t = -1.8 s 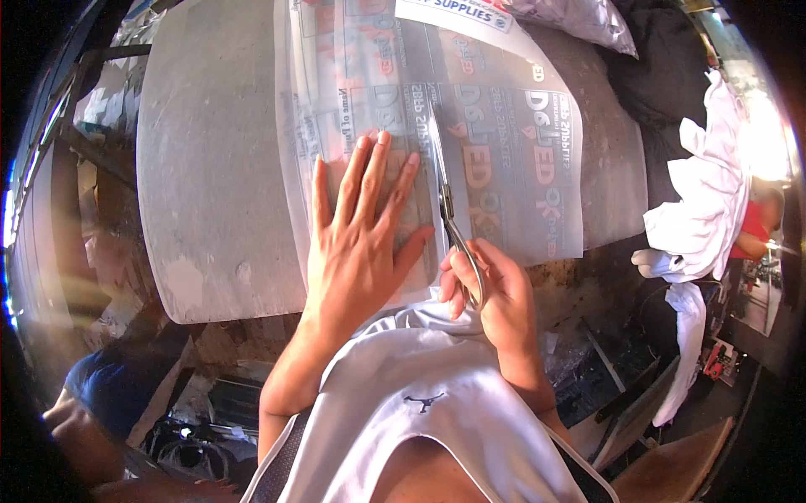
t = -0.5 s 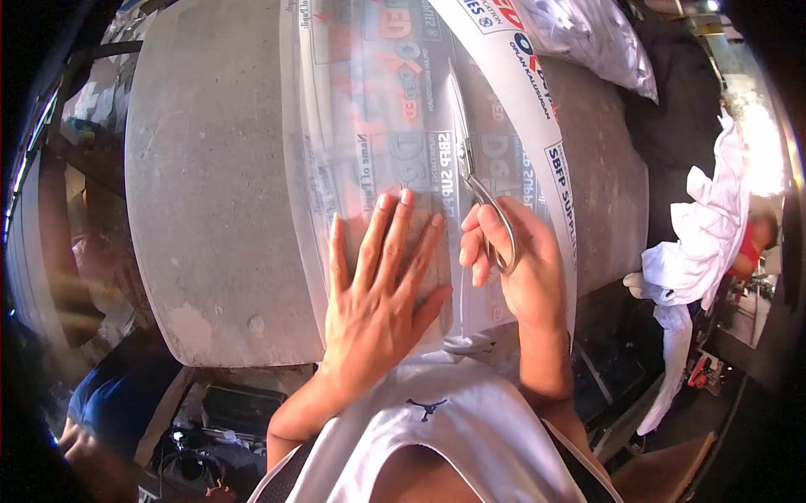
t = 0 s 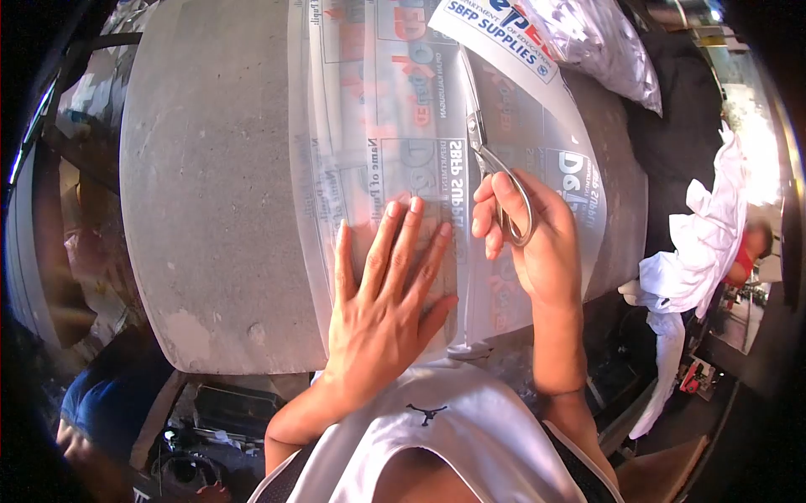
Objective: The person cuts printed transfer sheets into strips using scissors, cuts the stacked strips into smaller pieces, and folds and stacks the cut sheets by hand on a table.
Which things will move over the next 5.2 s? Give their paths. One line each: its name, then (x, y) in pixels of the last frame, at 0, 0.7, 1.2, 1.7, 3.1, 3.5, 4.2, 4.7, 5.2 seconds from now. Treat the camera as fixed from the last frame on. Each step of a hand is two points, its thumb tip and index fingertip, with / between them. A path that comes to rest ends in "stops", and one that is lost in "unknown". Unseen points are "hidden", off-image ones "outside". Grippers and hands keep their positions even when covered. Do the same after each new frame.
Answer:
metal scissors: (480, 145) (473, 130) (491, 113) (478, 116) (467, 93) (463, 81) (460, 74) (458, 63) (458, 48)
right hand: (504, 173)/(480, 198) (504, 149)/(479, 175) (544, 129)/(511, 158) (510, 145)/(493, 172) (490, 110)/(468, 143) (489, 102)/(462, 132) (485, 95)/(462, 127) (480, 81)/(458, 113) (481, 61)/(459, 96)

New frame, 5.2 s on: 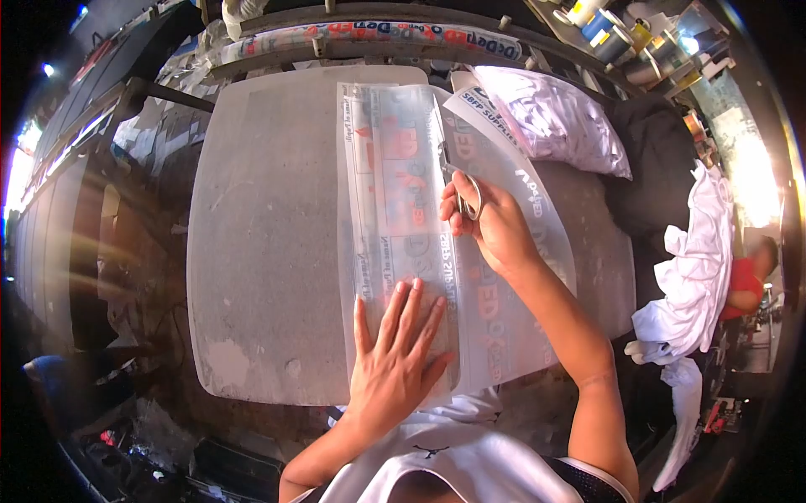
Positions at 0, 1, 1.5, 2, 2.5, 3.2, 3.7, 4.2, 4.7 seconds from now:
metal scissors: (447, 163) (454, 88) (586, 178) (566, 243) (583, 284) (474, 433) (474, 421) stops
printed translucent transfer sheet: hidden hidden (510, 237) (501, 263) (497, 275) (496, 285) (457, 287) (483, 292) (475, 291)
right hand: (462, 172)/(450, 198) (462, 99)/(452, 122) (549, 225)/(577, 232) (538, 284)/(549, 283) (552, 323)/(562, 327) (472, 472)/(471, 469) (477, 454)/(463, 455) (476, 450)/(466, 451) (473, 449)/(467, 453)

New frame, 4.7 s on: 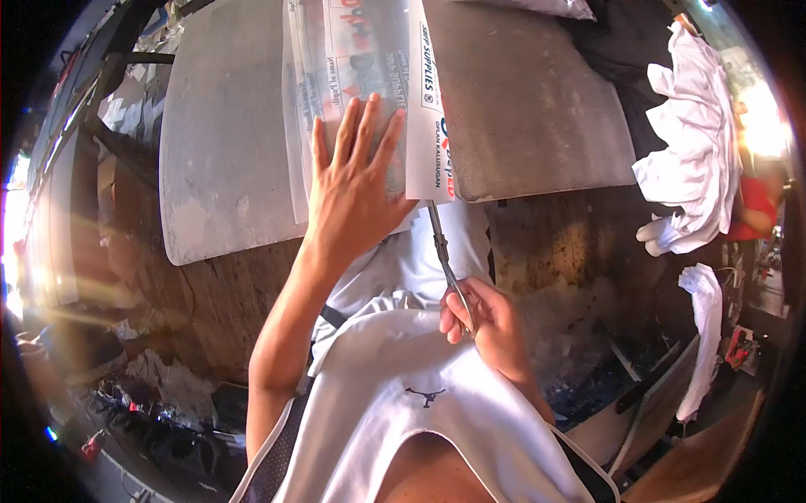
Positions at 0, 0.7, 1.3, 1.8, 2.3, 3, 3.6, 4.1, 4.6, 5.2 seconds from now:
metal scissors: (442, 249) (437, 233) (438, 229) (437, 205) (432, 182) (426, 165) (421, 150) (417, 137) (413, 121) (410, 103)
left hand: (415, 190)/(400, 114) (418, 192)/(393, 119) (420, 183)/(422, 115) unknown
right hand: (449, 295)/(445, 307) (444, 275)/(439, 291) (448, 270)/(443, 284) (447, 247)/(442, 263) (447, 225)/(442, 245) (440, 202)/(435, 227) (437, 184)/(431, 209) (432, 168)/(429, 194) (428, 152)/(423, 178) (426, 130)/(419, 158)

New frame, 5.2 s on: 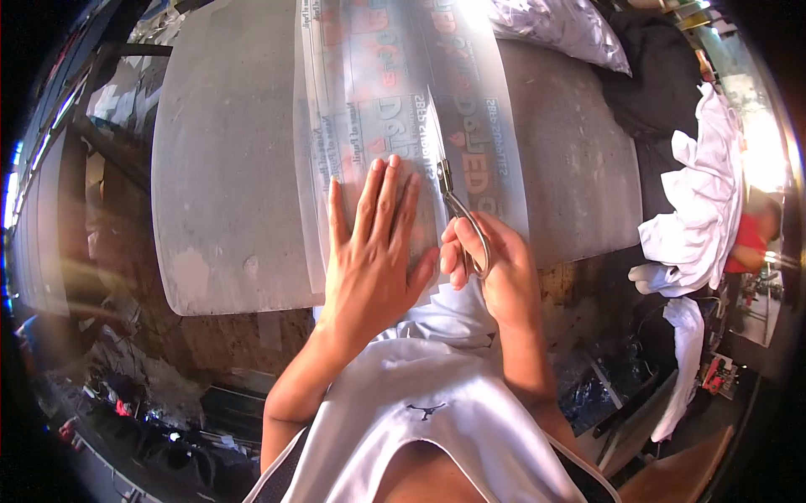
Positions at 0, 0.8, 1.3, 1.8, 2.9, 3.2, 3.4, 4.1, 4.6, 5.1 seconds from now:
metal scissors: (446, 181) (436, 114) (432, 79) (430, 61) (437, 47) (436, 35) (433, 34) (426, 34) (424, 36) (420, 38)
printed translucent transfer sheet: hidden (460, 98) (466, 91) hidden (475, 83) (472, 84) (471, 84) (464, 87) stops
right hand: (461, 220)/(448, 242) (457, 144)/(440, 171) (452, 99)/(435, 128) (446, 76)/(438, 107) (455, 66)/(457, 93) (451, 50)/(455, 78) (449, 49)/(454, 78) (444, 50)/(446, 80) (443, 52)/(442, 80) (438, 48)/(434, 78)

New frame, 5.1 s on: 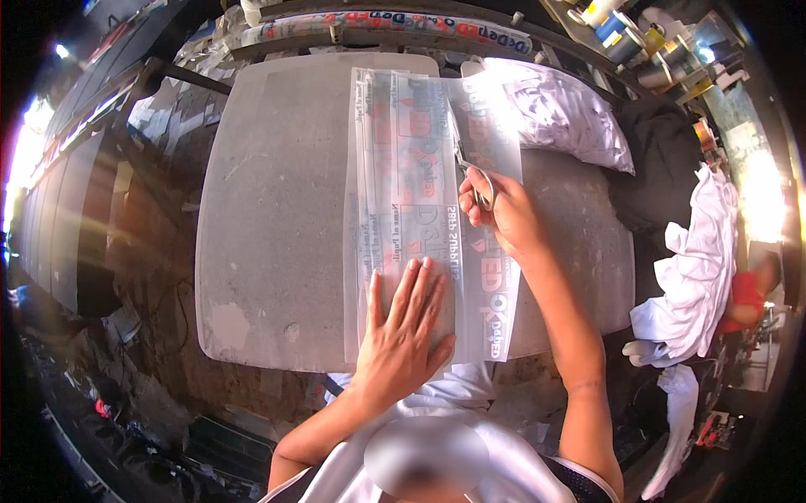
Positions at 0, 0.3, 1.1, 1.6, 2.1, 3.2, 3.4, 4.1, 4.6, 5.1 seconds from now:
metal scissors: (460, 156) (458, 155) (458, 144) (457, 134) (454, 119) (560, 117) (494, 159) (491, 133) (555, 255) (554, 266)
printed translucent transfer sheet: (489, 204) (489, 206) (489, 200) (487, 200) (486, 198) (501, 254) (450, 242) (424, 217) hidden hidden
left hand: (452, 338)/(440, 278) (452, 338)/(441, 278) (451, 341)/(440, 279) (449, 342)/(437, 292) (451, 341)/(438, 291) (434, 328)/(434, 291) (416, 320)/(424, 289) (389, 276)/(376, 263) (415, 206)/(345, 180) (383, 184)/(352, 175)
right hand: (473, 168)/(466, 193) (470, 165)/(464, 191) (468, 151)/(459, 176) (466, 142)/(458, 166) (465, 120)/(455, 145) (533, 162)/(532, 148) (477, 175)/(480, 171) (482, 169)/(500, 181) (552, 291)/(570, 278) (472, 256)/(490, 253)

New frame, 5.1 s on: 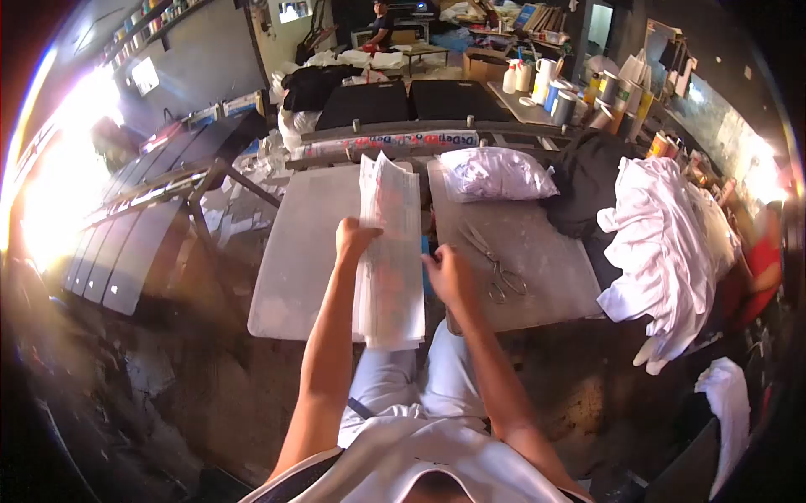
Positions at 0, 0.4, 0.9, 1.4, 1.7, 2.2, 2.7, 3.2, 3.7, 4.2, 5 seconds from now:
stack of printed transfer strips: (390, 251) (382, 256) (382, 264) (385, 264) (389, 275) (380, 305) (379, 293) (299, 131) (345, 163) (340, 231) (407, 187)
left hand: (378, 234)/(361, 231) (376, 236)/(373, 238) (372, 259)/(372, 260) (369, 263)/(372, 262) (370, 270)/(384, 274) (322, 242)/(377, 221) (335, 258)/(391, 241) (294, 146)/(299, 131) (326, 184)/(334, 172) (302, 189)/(304, 181) (369, 236)/(364, 199)
right hand: (425, 256)/(439, 256) (405, 253)/(416, 250) (393, 277)/(402, 276) (397, 304)/(392, 293) (394, 325)/(392, 305) (429, 370)/(394, 369) (403, 387)/(375, 373) (324, 269)/(306, 230) (344, 282)/(326, 247) (411, 318)/(375, 317) (454, 96)/(421, 109)

